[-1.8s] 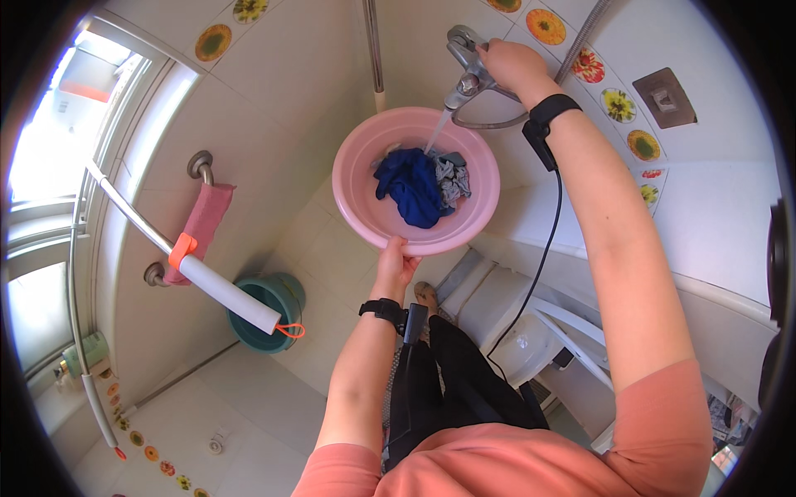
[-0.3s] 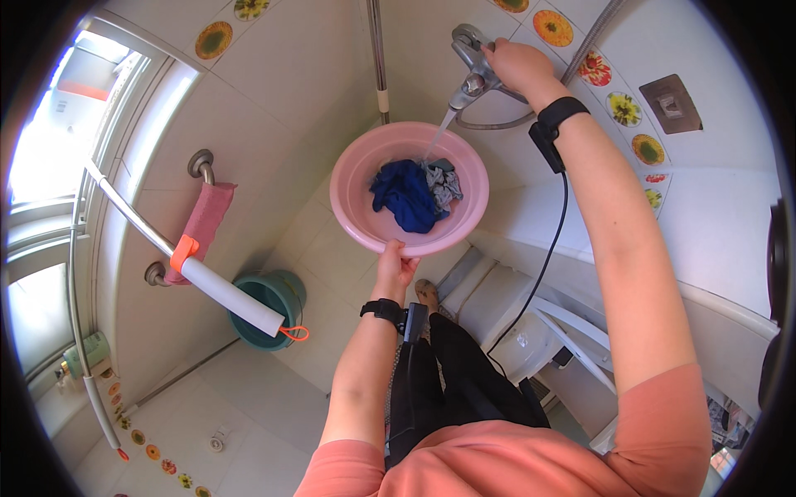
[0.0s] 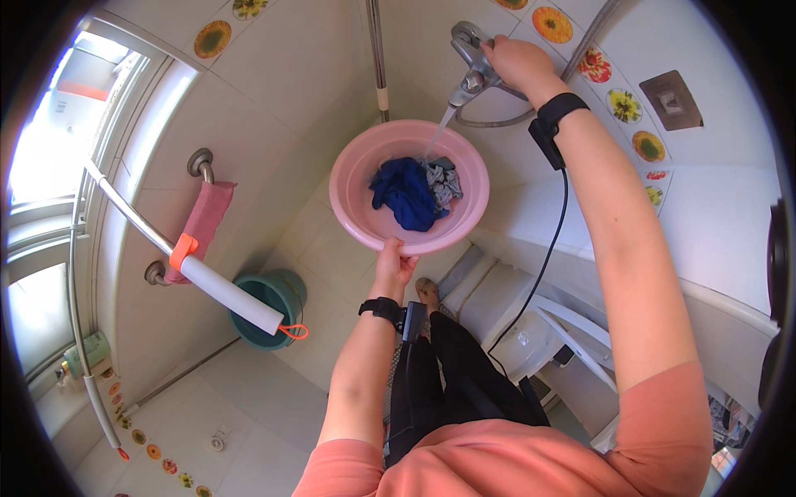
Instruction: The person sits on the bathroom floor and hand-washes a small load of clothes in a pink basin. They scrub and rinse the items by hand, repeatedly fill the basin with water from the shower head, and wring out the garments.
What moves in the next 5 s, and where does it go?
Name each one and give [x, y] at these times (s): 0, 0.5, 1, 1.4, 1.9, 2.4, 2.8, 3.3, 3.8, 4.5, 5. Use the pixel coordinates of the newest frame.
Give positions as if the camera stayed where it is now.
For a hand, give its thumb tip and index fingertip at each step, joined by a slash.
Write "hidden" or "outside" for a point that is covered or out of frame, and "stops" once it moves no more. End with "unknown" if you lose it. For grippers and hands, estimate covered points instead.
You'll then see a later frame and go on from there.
pink plastic basin: [409, 188] [411, 190] [408, 187] [409, 172] [415, 174] [419, 176] [419, 176] [424, 169] [421, 179] [405, 223] [353, 311]
chrome faucet lever: [485, 47] [485, 48] [486, 47] [485, 47] [485, 47] [484, 47] [485, 47] [485, 44] [488, 43] [508, 42] [504, 53]
left hand: [398, 237]/[399, 236] [396, 248]/[397, 241] [394, 238]/[397, 235] [395, 236]/[395, 226] [396, 233]/[395, 223] [398, 235]/[397, 225] [398, 233]/[395, 221] [406, 226]/[402, 213] [406, 237]/[405, 225] [397, 272]/[392, 255] [351, 347]/[351, 335]
right hand: [483, 43]/[500, 52] [482, 43]/[498, 50] [485, 44]/[503, 49] [484, 46]/[503, 52] [484, 43]/[501, 47] [484, 43]/[500, 47] [484, 43]/[501, 46] [489, 41]/[505, 44] [500, 49]/[505, 42] [512, 36]/[522, 15] [416, 271]/[420, 251]

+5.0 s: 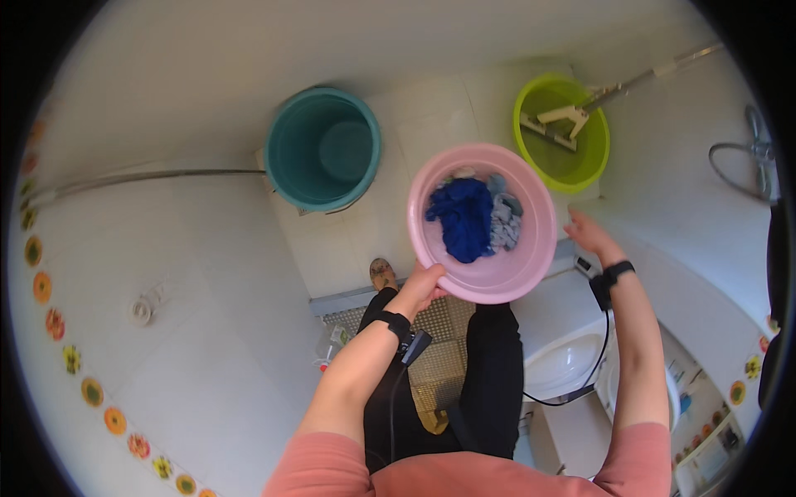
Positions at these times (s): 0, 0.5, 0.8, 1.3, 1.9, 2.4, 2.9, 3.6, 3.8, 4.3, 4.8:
pink plastic basin: [483, 224] [449, 204] stops
dark blue garment: [463, 217] [463, 217] [463, 217] [435, 201] [446, 208] [466, 217] [472, 218] [461, 228] [472, 232] [458, 224] [486, 243]
gray patterned garment: [505, 224] [505, 224] [505, 224] [447, 216] [463, 216] [467, 226] stops
light blue sock: [498, 185] [498, 185] [498, 185] [447, 192] [453, 213] [459, 232] stops
lavender sock with green patch: [461, 174] [461, 174] [461, 174] [436, 198] [446, 188] [469, 193] stops
left hand: [445, 268]/[445, 252] [417, 237]/[417, 222] [396, 207]/[386, 190] [432, 222]/[437, 205] [422, 185]/[414, 166] [437, 202]/[444, 194] [422, 176]/[425, 176] [420, 186]/[427, 183] [427, 187]/[437, 188] [425, 184]/[440, 188] [446, 203]/[460, 204]
right hand: [564, 227]/[570, 210] [495, 196]/[495, 192] [471, 183]/[480, 175] [454, 218]/[442, 210] [453, 187]/[449, 172] [467, 210]/[458, 182] [461, 185]/[456, 172] [444, 210]/[435, 199] [454, 188]/[446, 178] [449, 189]/[441, 183] [459, 179]/[446, 173]

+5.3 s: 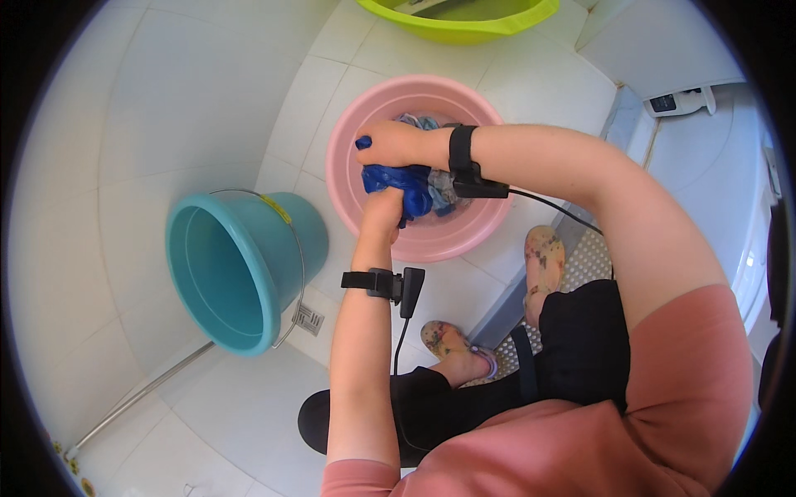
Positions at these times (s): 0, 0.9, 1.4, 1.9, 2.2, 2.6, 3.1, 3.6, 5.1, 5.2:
dark blue garment: [398, 180] [392, 191] [426, 196] stops
gray patterned garment: [444, 190] [450, 194] [362, 131] [394, 158] [383, 153] [383, 156] [371, 170] [365, 164] stops
lavender sock with green patch: [420, 122] [420, 122] [420, 122] [420, 122] [420, 122] [420, 122] [420, 122] [425, 157] [353, 125] [354, 126]
left hand: [403, 180]/[407, 185] [386, 180]/[397, 175] [329, 162]/[383, 130] [417, 162]/[423, 156] [409, 150]/[412, 143] [421, 152]/[415, 158] [387, 191]/[359, 186] [393, 175]/[400, 171] [420, 148]/[424, 153] [420, 150]/[425, 156]
right hand: [358, 160]/[355, 142] [457, 194]/[436, 189] [394, 173]/[370, 150] [351, 150]/[349, 159] [333, 157]/[333, 143] [342, 146]/[359, 141] [449, 181]/[438, 175] [455, 189]/[441, 183] [348, 146]/[351, 142] [350, 145]/[353, 141]

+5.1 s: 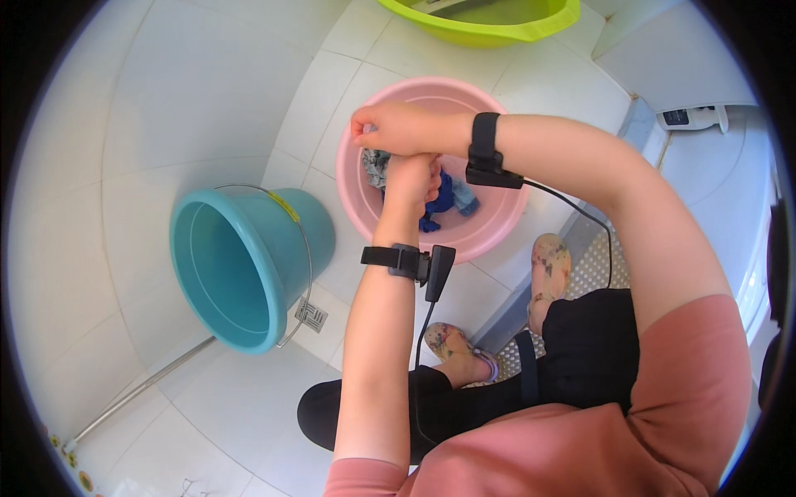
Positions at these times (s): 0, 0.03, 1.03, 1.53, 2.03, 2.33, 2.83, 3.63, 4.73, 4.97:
dark blue garment: [439, 199] [439, 199] [409, 175] [371, 177] [435, 180] [442, 215] [437, 185] [438, 184] [447, 192] [421, 163]
gray patterned garment: [376, 166] [376, 166] hidden hidden hidden hidden [411, 183] hidden hidden hidden
light blue sock: [464, 198] [464, 198] [464, 198] [464, 198] [464, 198] [464, 198] [464, 198] [464, 198] [425, 168] [426, 167]
left hand: [433, 151]/[437, 157] [433, 152]/[437, 159] [356, 161]/[360, 155] [285, 187]/[294, 174] [404, 180]/[387, 172] [444, 184]/[424, 176] [450, 214]/[444, 184] [448, 237]/[434, 209] [438, 202]/[429, 176] [437, 209]/[428, 184]
right hand: [360, 146]/[363, 141] [362, 145]/[364, 141] [442, 173]/[415, 160] [415, 124]/[407, 125] [454, 164]/[441, 139] [467, 201]/[443, 201] [460, 208]/[464, 202] [487, 189]/[460, 188] [464, 173]/[437, 167] [478, 178]/[452, 173]

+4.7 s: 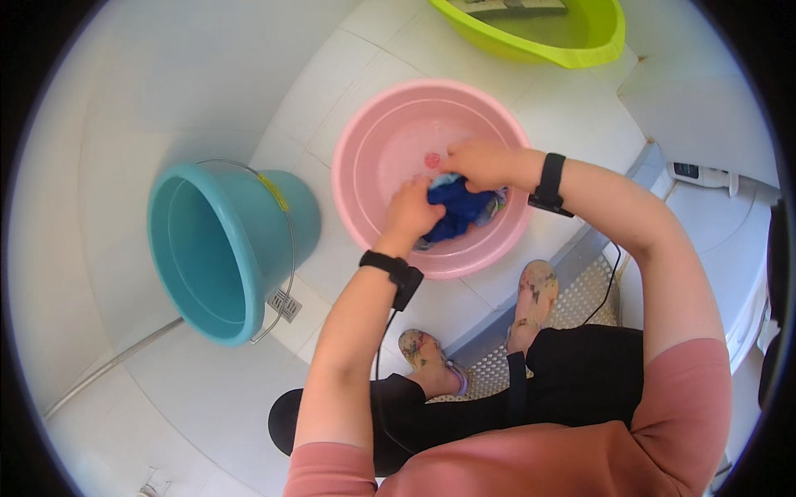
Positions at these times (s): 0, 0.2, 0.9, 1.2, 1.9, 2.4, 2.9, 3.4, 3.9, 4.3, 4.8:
dark blue garment: [458, 207] [436, 174] [448, 197] [454, 215] [453, 198] [455, 222] [453, 209] [449, 207] [439, 214] [445, 200] [444, 198]
gray patterned garment: hidden hidden [465, 184] [476, 208] [421, 175] [443, 218] [443, 195] [464, 219] [456, 212] [476, 223] hidden
light blue sock: [444, 181] [447, 183] [435, 172] [440, 186] [471, 221] [452, 188] [437, 161] hidden hidden hidden hidden
left hand: [437, 209]/[432, 181] [436, 217]/[431, 190] [415, 184]/[409, 175] [439, 202]/[430, 185] [416, 195]/[403, 186] [447, 245]/[439, 226] [423, 198]/[413, 186] [458, 249]/[455, 230] [425, 204]/[415, 188] [443, 244]/[439, 218] [417, 196]/[410, 184]
right hand: [471, 186]/[444, 174] [484, 193]/[459, 183] [452, 168]/[440, 159] [452, 182]/[431, 173] [449, 154]/[446, 146] [482, 205]/[468, 206] [448, 158]/[439, 149] [492, 229]/[488, 227] [462, 184]/[449, 166] [487, 211]/[468, 204] [450, 159]/[445, 147]

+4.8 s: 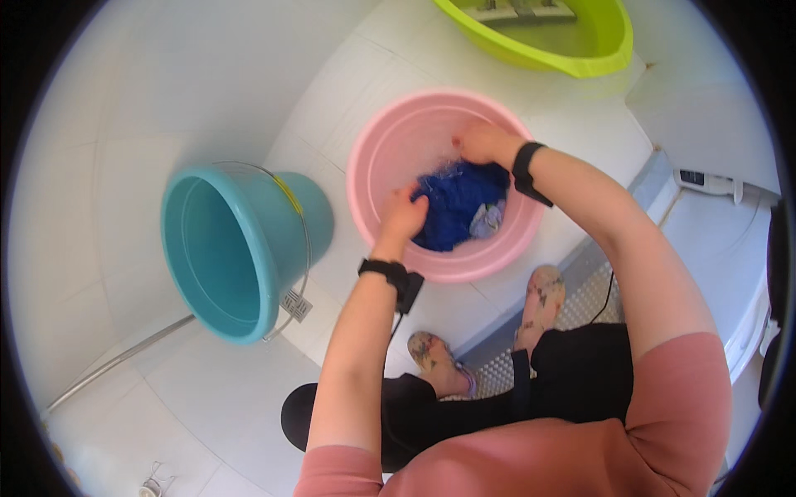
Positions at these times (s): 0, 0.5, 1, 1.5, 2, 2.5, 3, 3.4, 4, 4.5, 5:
pink plastic basin: [445, 185] [445, 185] [445, 185] [452, 189] [479, 202] [506, 200] [494, 188] [495, 179] [481, 211] [485, 200] [485, 245]
dark blue garment: [455, 203] [464, 207] [471, 195] [493, 201] [517, 204] hidden hidden hidden [521, 215] [510, 202] [479, 249]
gray patterned garment: hidden hidden hidden hidden hidden hidden hidden hidden hidden [506, 179] [486, 229]
lavender sock with green patch: [486, 221] hidden hidden hidden hidden hidden hidden hidden hidden hidden [552, 257]
left hand: [429, 200]/[423, 188] [473, 258]/[470, 236] [459, 197]/[432, 169] [501, 202]/[482, 174] [540, 186]/[528, 162] [563, 218]/[560, 199] [548, 184]/[543, 168] [549, 181]/[543, 166] [536, 178]/[530, 161] [498, 199]/[479, 183] [384, 289]/[384, 282]
right hand: [463, 165]/[457, 153] [496, 233]/[487, 227] [544, 159]/[546, 152] [530, 204]/[520, 192] [533, 205]/[523, 193] [524, 265]/[543, 261] [476, 252]/[497, 243] [483, 252]/[511, 245] [531, 197]/[547, 200] [567, 186]/[556, 179] [600, 246]/[584, 234]

